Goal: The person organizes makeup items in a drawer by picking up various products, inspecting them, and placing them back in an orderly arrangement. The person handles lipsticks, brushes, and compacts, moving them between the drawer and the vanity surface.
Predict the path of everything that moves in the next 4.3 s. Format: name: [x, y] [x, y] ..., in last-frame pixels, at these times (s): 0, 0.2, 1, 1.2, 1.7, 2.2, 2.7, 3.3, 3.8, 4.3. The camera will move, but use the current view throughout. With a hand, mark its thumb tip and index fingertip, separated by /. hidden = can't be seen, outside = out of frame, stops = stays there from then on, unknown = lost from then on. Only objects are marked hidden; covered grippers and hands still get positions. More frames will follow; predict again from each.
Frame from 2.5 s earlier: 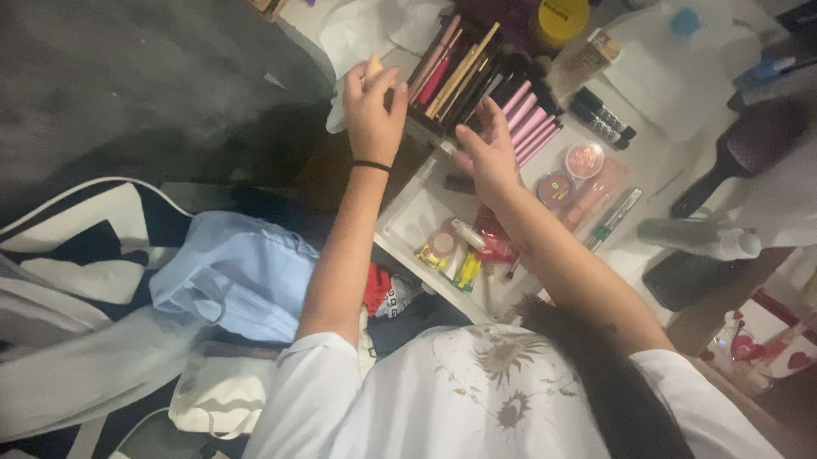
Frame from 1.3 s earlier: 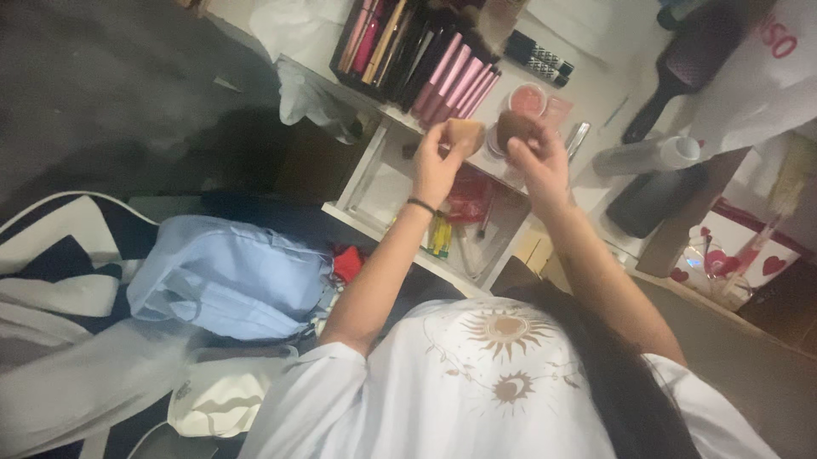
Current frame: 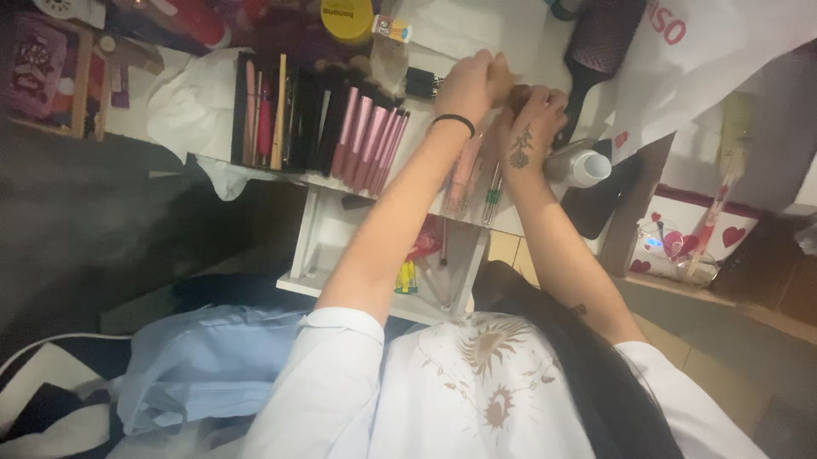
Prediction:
beige makeup sponge: [500, 77] [502, 86] [483, 80] stops
left hand: [494, 68]/[487, 64] [487, 84]/[490, 75] [371, 216]/[364, 200] [364, 259]/[349, 233] [375, 281]/[363, 262] [375, 294]/[363, 275] [378, 297]/[367, 282] [381, 294]/[372, 275] [383, 296]/[375, 282] [383, 295]/[376, 283]
right hand: [511, 112]/[528, 95] [509, 113]/[530, 90] [409, 214]/[406, 181] [405, 243]/[403, 214] [422, 271]/[411, 246] [434, 268]/[427, 244] [436, 267]/[430, 246] [434, 270]/[431, 257] [419, 269]/[426, 254] [421, 272]/[427, 255]

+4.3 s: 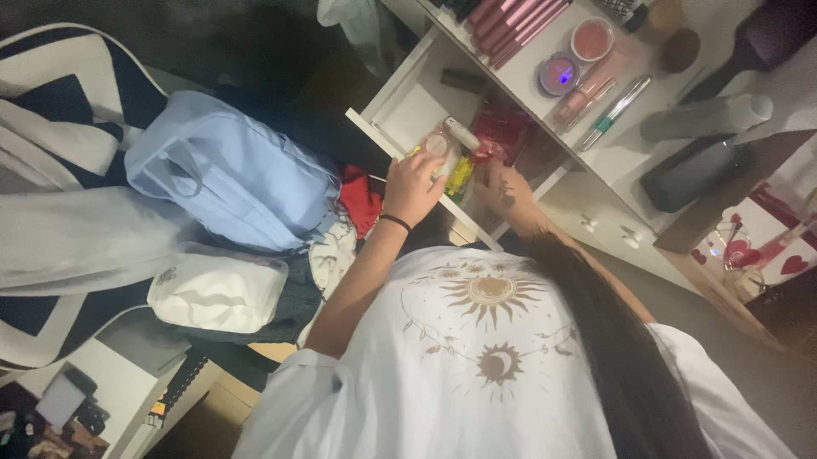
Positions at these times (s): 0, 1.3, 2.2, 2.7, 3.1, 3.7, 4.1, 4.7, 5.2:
beige contour stick: hidden [487, 137] [514, 154] [552, 186] [754, 143] [520, 115] [489, 112] [542, 120] [554, 141]
left hand: [443, 178]/[442, 163] [447, 132]/[463, 125] [508, 171]/[484, 160] [528, 225]/[510, 177] [455, 179]/[455, 137] [504, 124]/[515, 83] [469, 101]/[502, 85] [465, 124]/[465, 83] [510, 150]/[518, 114]
right hand: [476, 183]/[489, 171] [539, 147]/[529, 141] [555, 156]/[557, 139] [608, 194]/[626, 167] [691, 160]/[703, 133] [536, 175]/[556, 142] [490, 202]/[503, 164] [569, 156]/[562, 124] [598, 167]/[599, 139]

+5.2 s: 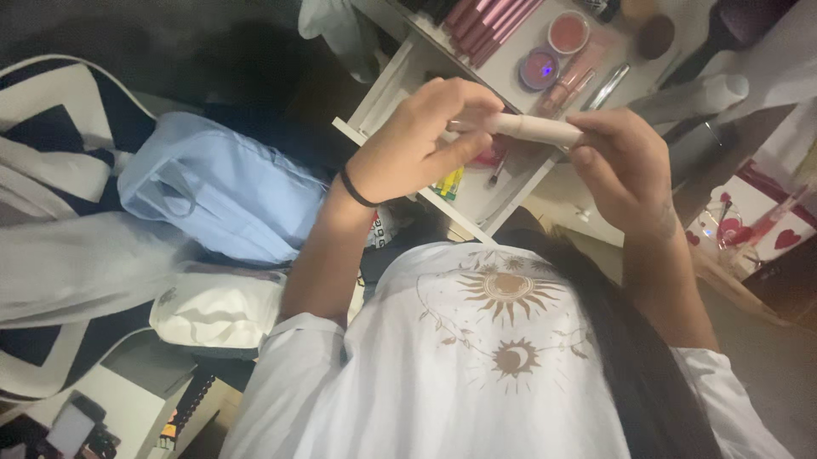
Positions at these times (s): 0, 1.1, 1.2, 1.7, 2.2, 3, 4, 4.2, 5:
beige contour stick: [534, 129] [511, 151] [502, 139] [522, 129] [535, 125] [574, 108] [579, 92] [582, 88] [585, 80]
silver and green mascara tube: [601, 94] [601, 94] [601, 94] [601, 94] [601, 94] [603, 93] [616, 87] [611, 81] [608, 79]
left hand: [488, 140]/[493, 104] [499, 159]/[501, 135] [490, 133]/[491, 112] [511, 149]/[519, 123] [519, 154]/[528, 123] [547, 148]/[554, 120] [555, 132]/[570, 115] [551, 128]/[574, 106] [544, 115]/[566, 96]
right hand: [580, 151]/[578, 124] [542, 173]/[538, 149] [540, 168]/[526, 146] [524, 170]/[518, 146] [528, 171]/[527, 147] [559, 150]/[581, 120] [574, 123]/[595, 92] [576, 119]/[597, 87] [564, 133]/[592, 89]

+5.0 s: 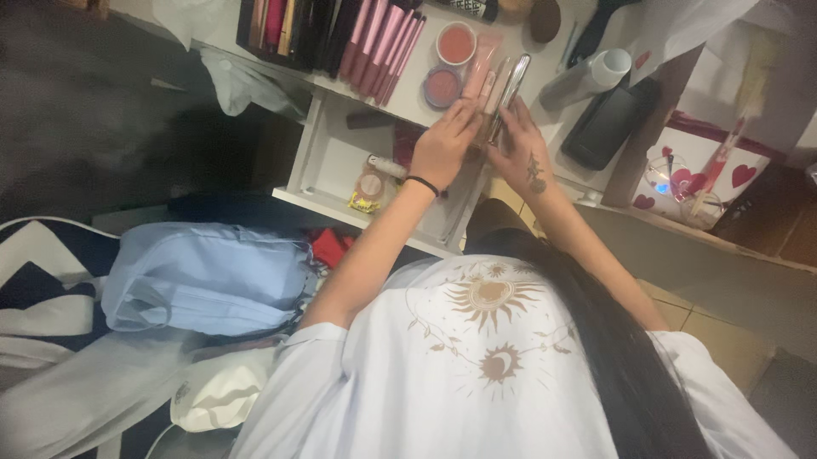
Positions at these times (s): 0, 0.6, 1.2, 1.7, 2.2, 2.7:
left hand: [464, 139]/[479, 117] [463, 136]/[486, 100] [471, 136]/[491, 105] [469, 133]/[493, 105] [448, 163]/[455, 135] [417, 226]/[416, 210]
right hand: [490, 150]/[501, 104] [493, 152]/[500, 111] [491, 146]/[500, 104] [490, 147]/[504, 102] [490, 148]/[508, 104] [492, 187]/[496, 165]

